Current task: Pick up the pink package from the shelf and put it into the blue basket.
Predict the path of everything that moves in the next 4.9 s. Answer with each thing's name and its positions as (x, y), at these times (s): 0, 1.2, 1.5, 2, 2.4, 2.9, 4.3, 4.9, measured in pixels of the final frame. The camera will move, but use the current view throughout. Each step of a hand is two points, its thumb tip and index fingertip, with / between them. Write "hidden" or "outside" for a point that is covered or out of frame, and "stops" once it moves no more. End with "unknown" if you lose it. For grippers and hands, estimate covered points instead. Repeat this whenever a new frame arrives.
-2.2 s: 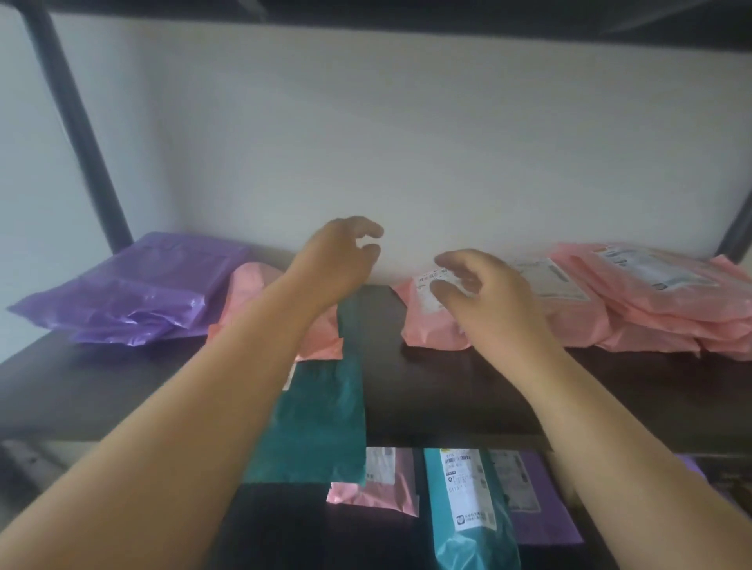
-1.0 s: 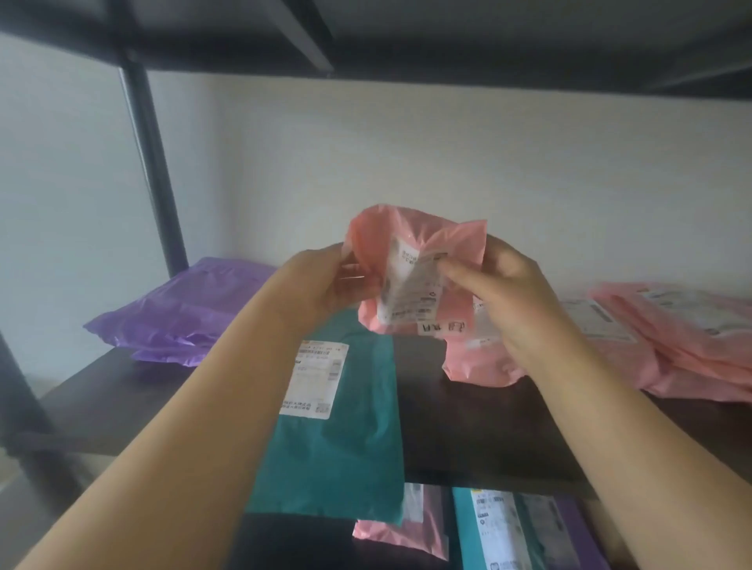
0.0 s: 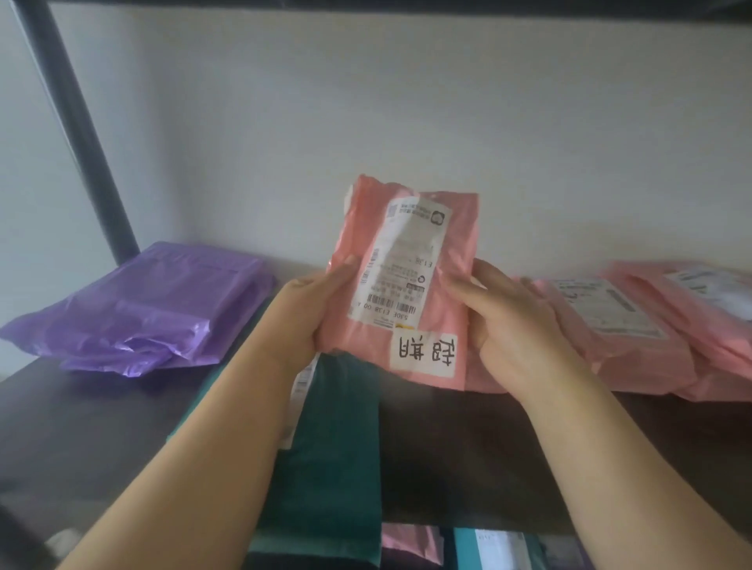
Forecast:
small pink package: (402, 280) (378, 287) (409, 258) (479, 282) (627, 370) outside outside outside
left hand: (361, 266)/(367, 285) (311, 228)/(356, 238) (391, 288)/(404, 282) (451, 324)/(451, 294) (586, 410)/(590, 362) outside outside outside
right hand: (439, 277)/(428, 266) (437, 319)/(416, 301) (456, 300)/(443, 278) (576, 232)/(550, 269) outside outside outside outside

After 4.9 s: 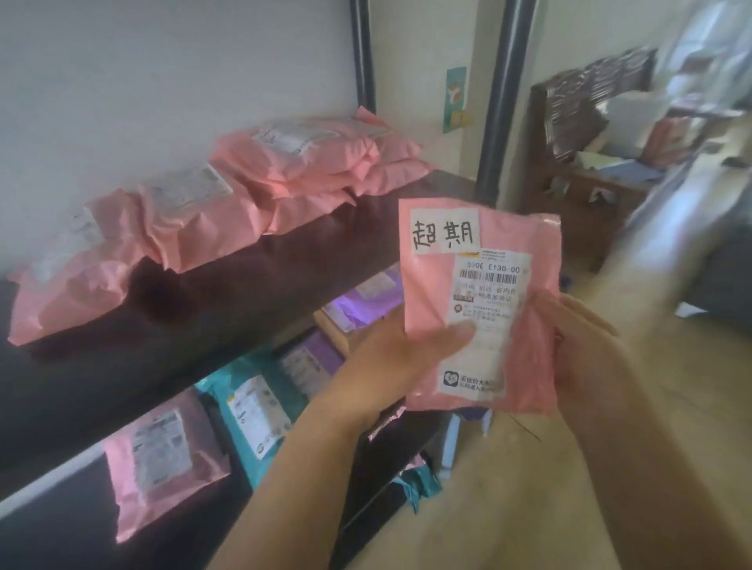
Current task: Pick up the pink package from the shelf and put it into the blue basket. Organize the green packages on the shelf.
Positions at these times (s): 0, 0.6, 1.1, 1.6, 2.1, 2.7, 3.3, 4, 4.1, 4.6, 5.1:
small pink package: (481, 308) (608, 342) (568, 303) (510, 284) (455, 296) (452, 304) (461, 302) (461, 302) hidden hidden hidden
left hand: (475, 330)/(471, 319) (595, 354)/(593, 357) (558, 315)/(557, 321) (503, 304)/(502, 317) (466, 320)/(464, 323) (469, 327)/(460, 330) (492, 344)/(483, 346) (403, 476)/(382, 462) (379, 478)/(362, 464) outside outside
right hand: (529, 300)/(511, 298) (637, 373)/(625, 362) (596, 332)/(584, 324) (539, 301)/(527, 297) (480, 310)/(467, 309) (468, 309)/(461, 311) (495, 318)/(495, 325) (446, 398)/(431, 402) (428, 388)/(414, 392) (61, 284)/(36, 279) outside

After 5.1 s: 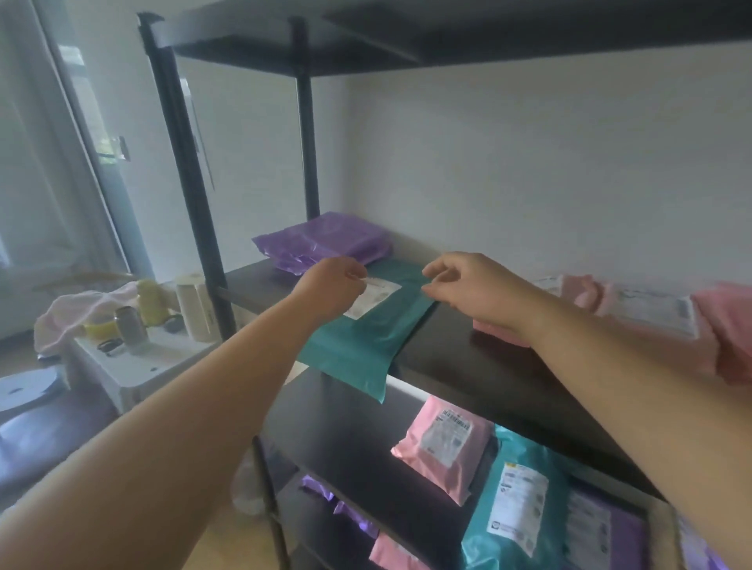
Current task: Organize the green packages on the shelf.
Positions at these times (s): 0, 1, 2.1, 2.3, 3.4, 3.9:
large flat green package: (370, 317) (385, 316) (374, 269) (369, 265) (346, 296) (379, 305)
left hand: (356, 284)/(365, 281) (367, 288)/(375, 282) (360, 260)/(382, 257) (357, 260)/(373, 256) (357, 282)/(360, 267) (388, 284)/(391, 276)
right hand: (420, 287)/(420, 273) (402, 307)/(422, 288) (411, 295)/(418, 275) (410, 291)/(423, 277) (409, 303)/(421, 275) (434, 312)/(455, 286)

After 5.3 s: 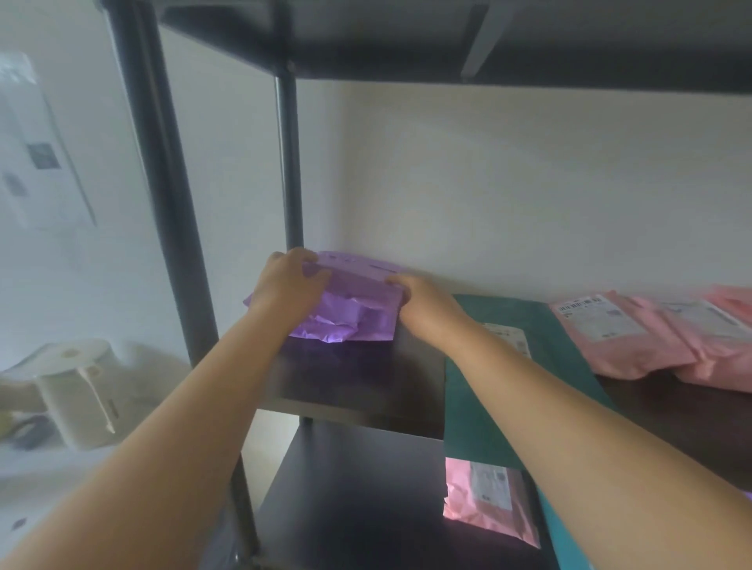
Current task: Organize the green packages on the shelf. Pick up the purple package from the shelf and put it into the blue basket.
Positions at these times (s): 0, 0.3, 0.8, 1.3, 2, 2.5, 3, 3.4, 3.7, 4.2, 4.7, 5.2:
purple package with yellow-marked label: (353, 286) (407, 251) (498, 276) (489, 288) (497, 337) (509, 275) (471, 277) (470, 269) (485, 288) (490, 283) (683, 334) outside
left hand: (322, 266)/(316, 253) (376, 208)/(368, 220) (463, 292)/(458, 289) (456, 288)/(453, 293) (456, 310)/(458, 308) (467, 273)/(482, 295) (456, 283)/(461, 274) (443, 274)/(451, 268) (453, 281)/(462, 283) (455, 276)/(466, 280) (652, 338)/(660, 333) outside
right hand: (401, 305)/(375, 293) (441, 267)/(441, 251) (548, 269)/(543, 266) (517, 309)/(511, 300) (534, 297)/(523, 311) (537, 305)/(531, 288) (532, 302)/(516, 300) (519, 328)/(521, 320) (537, 303)/(526, 303) (544, 301)/(535, 297) outside/(745, 369) outside

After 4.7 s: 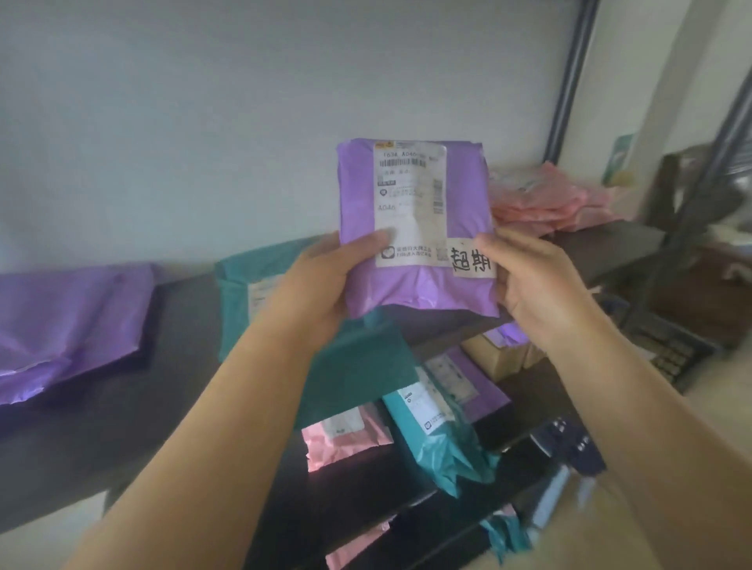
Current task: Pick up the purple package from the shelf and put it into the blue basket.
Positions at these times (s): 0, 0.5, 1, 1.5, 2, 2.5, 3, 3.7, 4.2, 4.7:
purple package with yellow-marked label: (417, 227) (689, 298) outside (717, 370) (680, 357) (621, 342) (595, 345) stops
left hand: (390, 241)/(398, 233) (659, 308)/(651, 300) (748, 377)/(740, 373) (697, 372)/(683, 376) (676, 358)/(661, 374) (624, 343)/(609, 349) (614, 352)/(598, 353) (645, 354)/(630, 360) (665, 417)/(646, 419) (593, 458)/(564, 453)
right hand: (478, 241)/(464, 241) (750, 330)/(739, 322) outside outside (717, 371)/(711, 361) (647, 346)/(638, 341) (624, 356)/(603, 344) (645, 352)/(631, 350) (674, 405)/(655, 399) (649, 437)/(608, 420)

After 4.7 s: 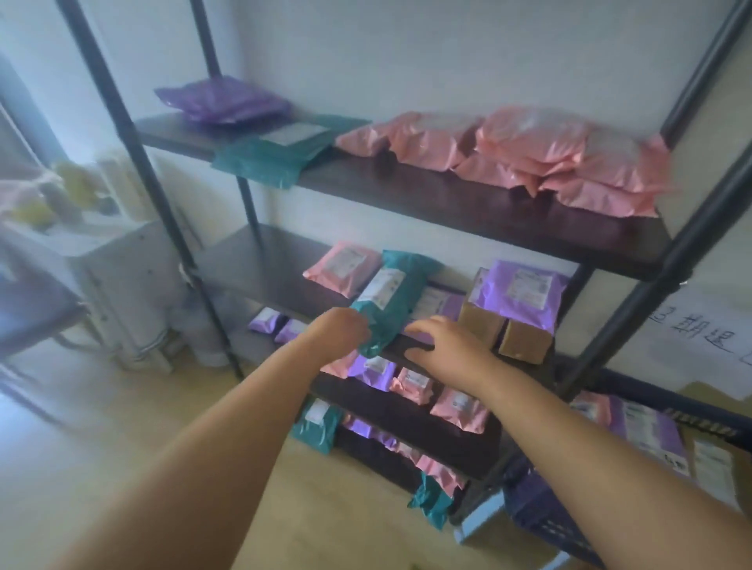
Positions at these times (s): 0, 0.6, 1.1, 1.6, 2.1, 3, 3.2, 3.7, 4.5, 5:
purple package with white label: (223, 99) (223, 99) (223, 99) (223, 99) (223, 100) (228, 44) (231, 70) (233, 65) (280, 70) (276, 91)
left hand: (363, 328)/(364, 324) (258, 128)/(267, 126) (220, 91)/(228, 92) (171, 76)/(192, 71) (191, 108)/(208, 103) (184, 4)/(201, 25) (201, 29)/(213, 41) (211, 12)/(217, 18) (253, 71)/(265, 74) (248, 69)/(257, 69)
right hand: (407, 351)/(405, 330) (307, 106)/(304, 90) (279, 83)/(279, 69) (222, 77)/(224, 63) (227, 114)/(222, 97) (228, 12)/(226, 1) (239, 42)/(236, 34) (233, 32)/(242, 30) (288, 83)/(292, 77) (277, 75)/(281, 78)

